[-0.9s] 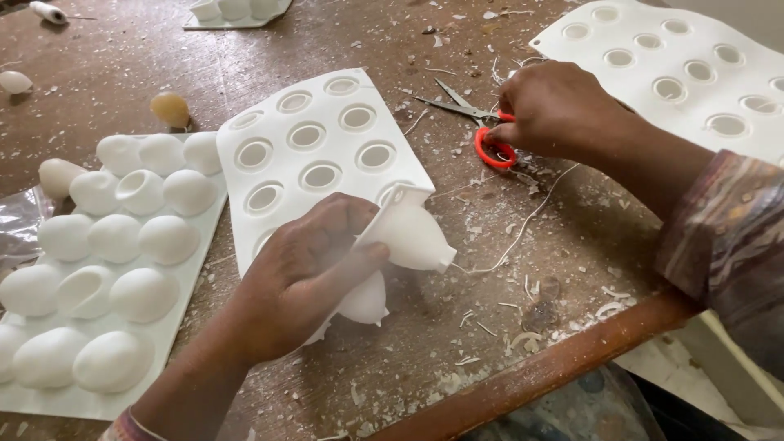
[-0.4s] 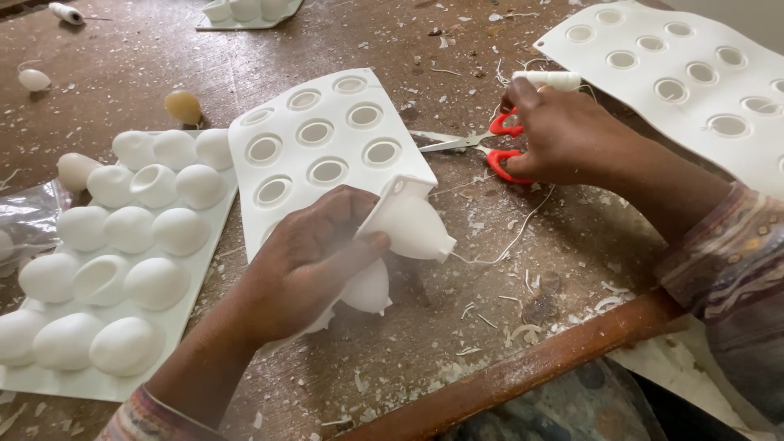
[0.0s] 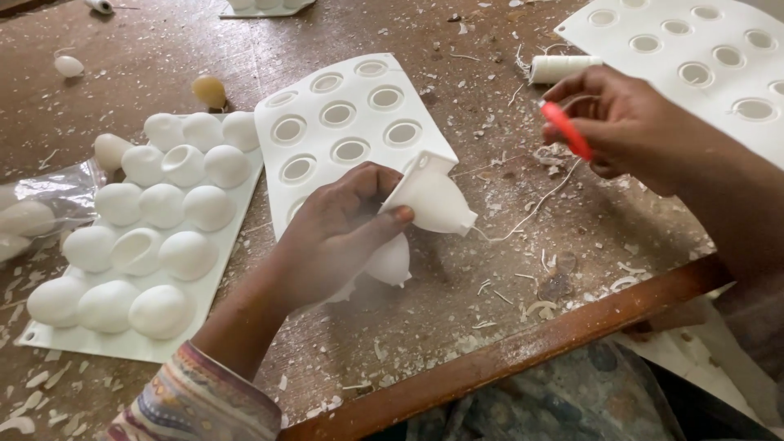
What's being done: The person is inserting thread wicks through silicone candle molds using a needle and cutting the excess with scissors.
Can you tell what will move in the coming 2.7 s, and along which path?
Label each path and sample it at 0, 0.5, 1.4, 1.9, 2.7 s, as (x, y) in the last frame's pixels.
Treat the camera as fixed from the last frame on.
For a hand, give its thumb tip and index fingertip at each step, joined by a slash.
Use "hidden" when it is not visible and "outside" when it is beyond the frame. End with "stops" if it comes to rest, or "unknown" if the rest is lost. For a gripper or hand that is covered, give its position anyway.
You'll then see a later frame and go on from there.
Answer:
red-handled scissors: (561, 125) (605, 276) (529, 318) (526, 313) (613, 203)
left hand: (406, 213)/(415, 197) (412, 214)/(413, 202) (422, 218)/(420, 206) (420, 223)/(421, 209) (446, 257)/(438, 198)
right hand: (555, 133)/(551, 116) (718, 321)/(551, 335) (580, 334)/(496, 361) (549, 343)/(498, 357) (703, 185)/(552, 208)

